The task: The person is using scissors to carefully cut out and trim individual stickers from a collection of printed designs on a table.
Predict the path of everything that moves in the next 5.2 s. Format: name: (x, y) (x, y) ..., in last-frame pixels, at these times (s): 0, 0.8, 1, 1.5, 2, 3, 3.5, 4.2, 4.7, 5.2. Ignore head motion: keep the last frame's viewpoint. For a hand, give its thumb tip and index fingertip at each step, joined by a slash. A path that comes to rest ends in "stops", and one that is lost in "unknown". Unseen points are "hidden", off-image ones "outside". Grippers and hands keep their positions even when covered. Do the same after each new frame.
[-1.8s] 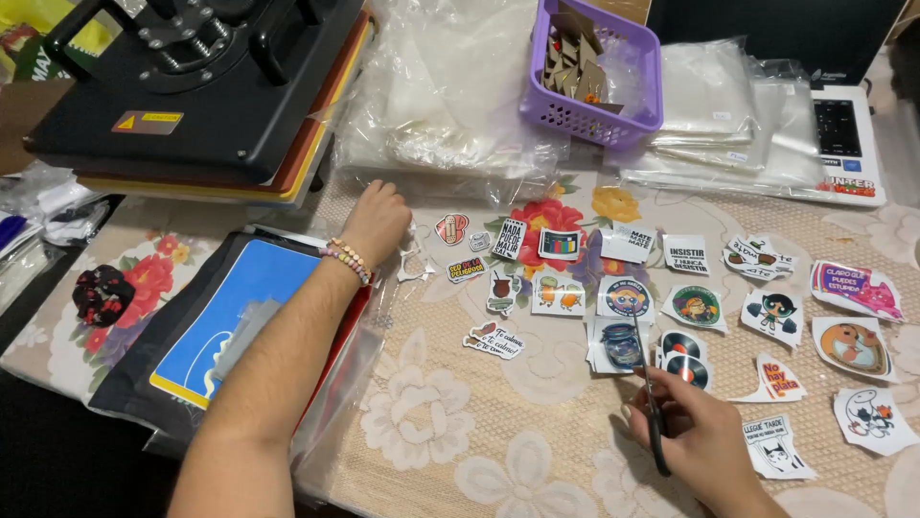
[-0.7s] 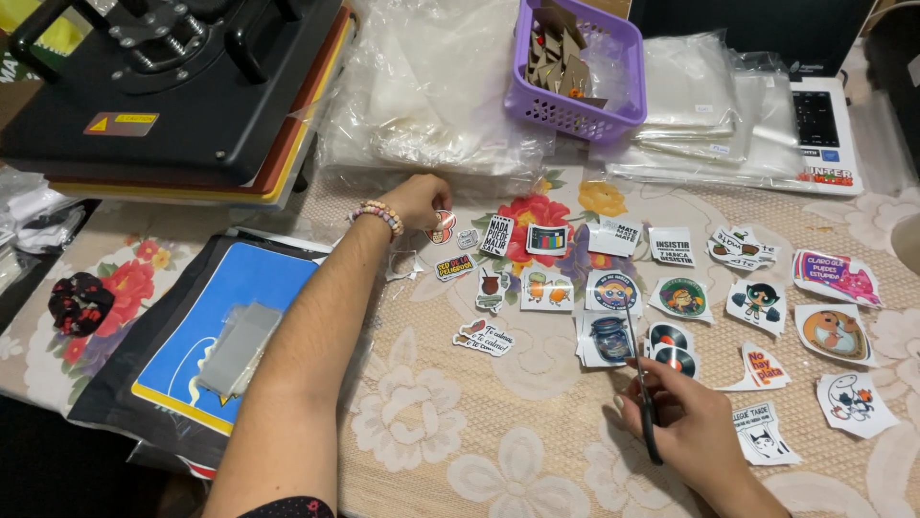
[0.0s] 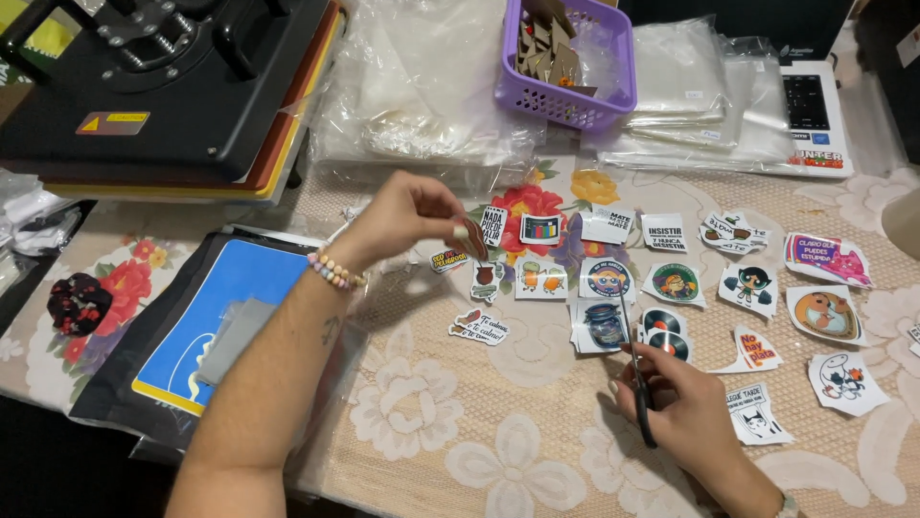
black-handled scissors: (635, 370) (637, 369) (637, 368) (640, 370) (642, 367) (749, 288) (797, 299) (707, 349) (667, 358) (670, 362)
red lips sticker: (473, 239) (477, 375) (473, 369) stops
cartoon beer mugs sticker: (542, 279) (542, 279) (542, 279) (542, 279) (540, 279) (660, 262) (663, 294) (618, 280) (630, 296) (629, 295)
left hand: (465, 231)/(466, 225) (461, 354)/(466, 351) (508, 330)/(496, 327) (535, 287)/(532, 261) (529, 262)/(535, 268) (666, 289)/(656, 287) (656, 306)/(646, 322) (636, 282)/(644, 272) (651, 294)/(636, 322) (652, 292)/(638, 322)
right hand: (619, 392)/(628, 352) (620, 393)/(628, 352) (619, 393)/(629, 351) (621, 392)/(631, 351) (624, 389)/(631, 350) (664, 302)/(711, 296) (704, 306)/(758, 292) (637, 367)/(663, 361) (616, 370)/(627, 371) (616, 376)/(627, 360)

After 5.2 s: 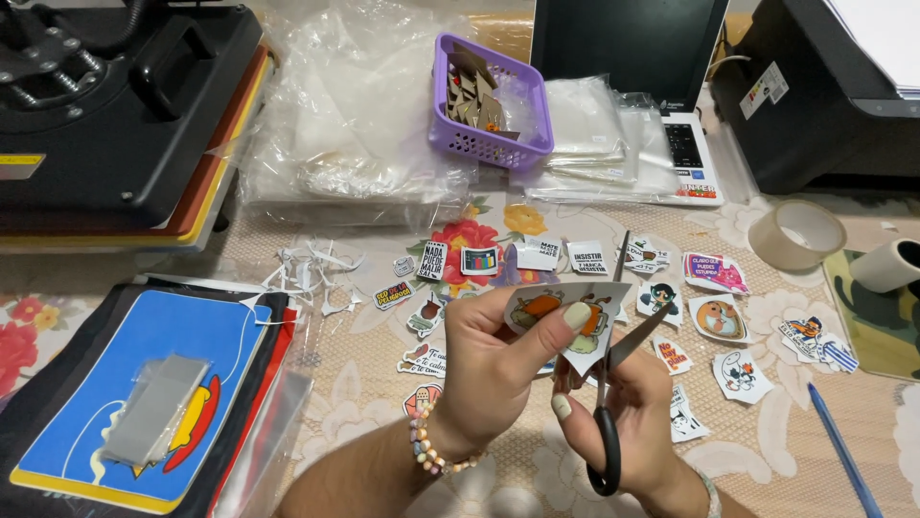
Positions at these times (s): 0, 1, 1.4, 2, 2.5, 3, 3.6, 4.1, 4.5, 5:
black-handled scissors: (604, 374) (601, 369) (584, 369) (602, 356) (601, 350) (610, 357) (610, 358) (614, 360) (616, 362) (613, 378)
left hand: (584, 313)/(575, 340) (586, 310)/(587, 338) (566, 301)/(563, 315) (576, 312)/(577, 329) (576, 307)/(571, 334) (581, 312)/(597, 303) (581, 313)/(584, 318) (583, 314)/(582, 315) (586, 312)/(572, 333) (575, 319)/(558, 330)
right hand: (559, 392)/(568, 377) (552, 388)/(576, 385) (537, 392)/(547, 369) (556, 375)/(565, 357) (553, 366)/(577, 377) (567, 376)/(574, 358) (564, 374)/(574, 363) (570, 378)/(584, 375) (571, 382)/(588, 378) (578, 404)/(594, 405)

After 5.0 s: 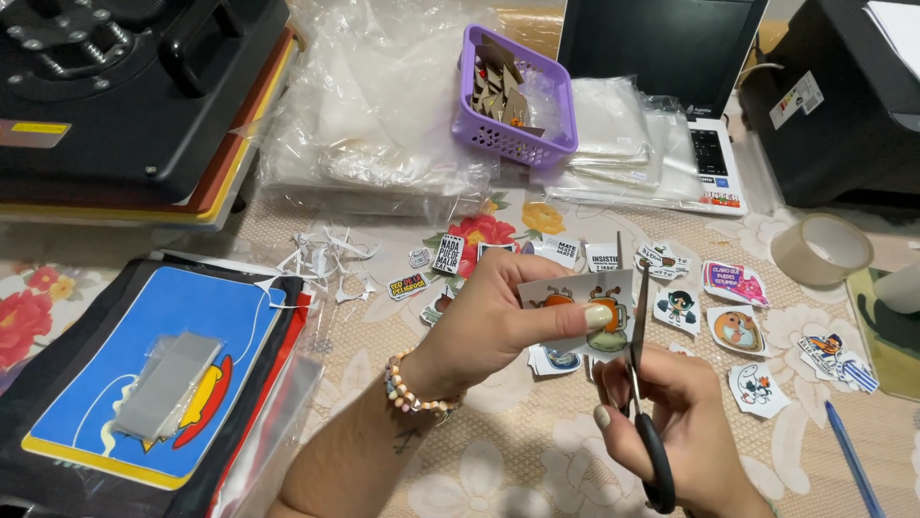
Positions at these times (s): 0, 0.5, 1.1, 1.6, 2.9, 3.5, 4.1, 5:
cartoon beer mugs sticker: (581, 311) (580, 319) (582, 324) (594, 324) (579, 336) (572, 341) (575, 338) (577, 357)
left hand: (603, 319)/(585, 329) (600, 329)/(595, 331) (603, 333)/(610, 322) (620, 330)/(629, 318) (599, 347)/(593, 346) (599, 354)/(571, 361) (598, 353)/(586, 353) (591, 374)/(603, 363)
right hand: (597, 405)/(613, 407) (594, 412)/(615, 418) (594, 407)/(610, 409) (595, 398)/(619, 402) (604, 418)/(627, 426) (601, 417)/(617, 427) (594, 407)/(611, 418) (621, 440)/(639, 442)

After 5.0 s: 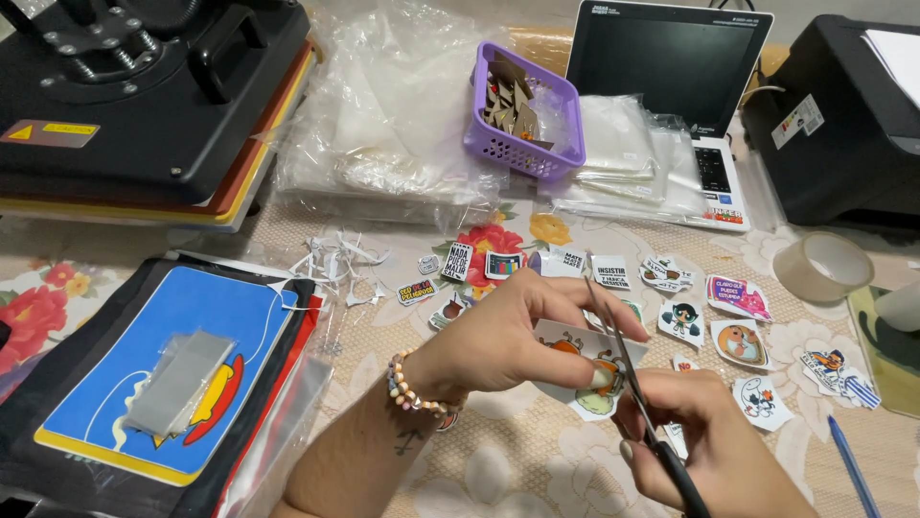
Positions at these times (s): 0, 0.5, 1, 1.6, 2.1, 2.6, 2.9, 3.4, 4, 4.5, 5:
black-handled scissors: (641, 406) (641, 395) (643, 388) (650, 382) (633, 392) (650, 374) (627, 370) (638, 371) (630, 380) stops
cartoon beer mugs sticker: (588, 363) (594, 362) (600, 359) (600, 320) (589, 299) (633, 284) (619, 281) (632, 298) (626, 304) (628, 307) (633, 311)
left hand: (602, 378)/(614, 369) (611, 371)/(604, 370) (617, 373)/(605, 370) (612, 332)/(578, 347) (595, 298)/(554, 325) (631, 326)/(636, 324) (612, 297)/(592, 331) (619, 315)/(597, 344) (609, 320)/(606, 317) (609, 326)/(591, 335) (612, 331)/(595, 340)
right hand: (630, 446)/(647, 448) (605, 421)/(599, 414) (607, 413)/(606, 411) (613, 409)/(619, 407) (602, 418)/(604, 417) (607, 400)/(632, 409) (589, 396)/(609, 404) (594, 391)/(623, 398) (594, 407)/(616, 408) stops

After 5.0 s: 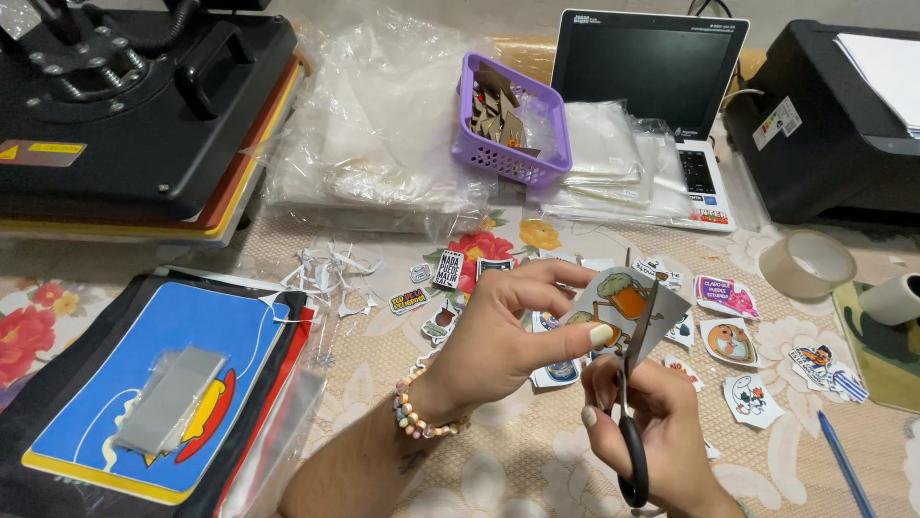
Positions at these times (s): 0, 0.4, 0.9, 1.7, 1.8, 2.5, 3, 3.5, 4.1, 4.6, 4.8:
black-handled scissors: (625, 381) (630, 379) (645, 373) (644, 373) (643, 373) (626, 386) (635, 379) (642, 373) (640, 388) stops
cartoon beer mugs sticker: (621, 314) (625, 312) (619, 320) (620, 308) (622, 306) (625, 306) (641, 306) (647, 307) (637, 319) (631, 324) (638, 328)
left hand: (601, 334)/(584, 343) (608, 337)/(595, 342) (638, 359)/(627, 371) (617, 344)/(607, 350) (612, 335)/(585, 356) (590, 312)/(586, 312) (615, 324)/(618, 322) (618, 328)/(618, 323) (600, 335)/(588, 336) (599, 340)/(577, 346) (603, 345)/(585, 354)
right hand: (587, 410)/(611, 410) (590, 407)/(619, 412) (602, 397)/(622, 402) (603, 398)/(628, 409) (603, 400)/(628, 410) (587, 416)/(610, 425) (592, 407)/(618, 411) (601, 397)/(627, 407) (607, 419)/(629, 425) (605, 426)/(625, 431) (600, 418)/(624, 424)

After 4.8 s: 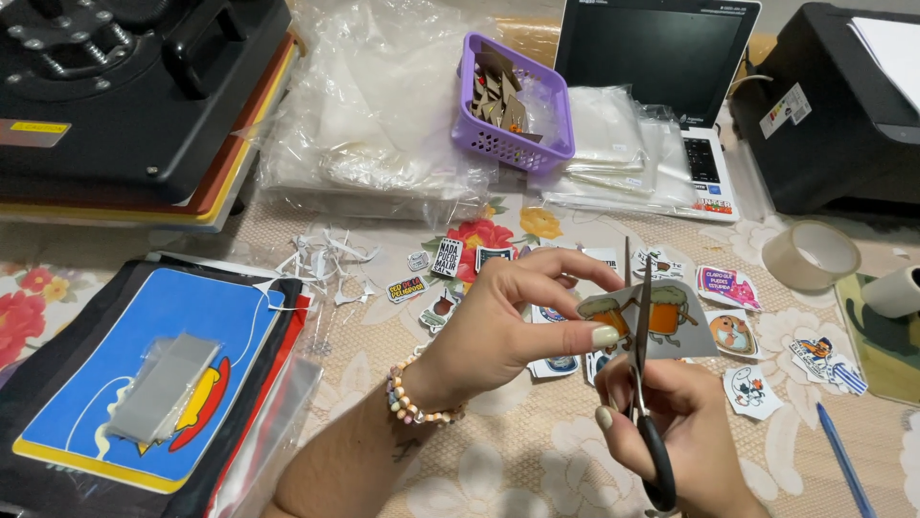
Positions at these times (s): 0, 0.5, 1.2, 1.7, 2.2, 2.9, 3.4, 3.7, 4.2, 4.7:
cartoon beer mugs sticker: (643, 319) (637, 328) (627, 335) (620, 344) (622, 345) (618, 337) (622, 340) (637, 328) (633, 345) (656, 324)
left hand: (606, 337)/(587, 346) (600, 339)/(579, 347) (586, 311)/(589, 311) (580, 320)/(583, 319) (587, 325)/(584, 326) (582, 314)/(584, 311) (580, 316)/(584, 313) (595, 315)/(595, 312) (593, 320)/(591, 321) (609, 321)/(608, 325)
right hand: (600, 410)/(625, 416) (606, 419)/(630, 425) (606, 424)/(626, 433) (600, 424)/(627, 431) (591, 416)/(616, 421) (590, 417)/(590, 391) (593, 411)/(598, 396) (600, 411)/(597, 390) (594, 412)/(595, 373) (607, 400)/(607, 382)

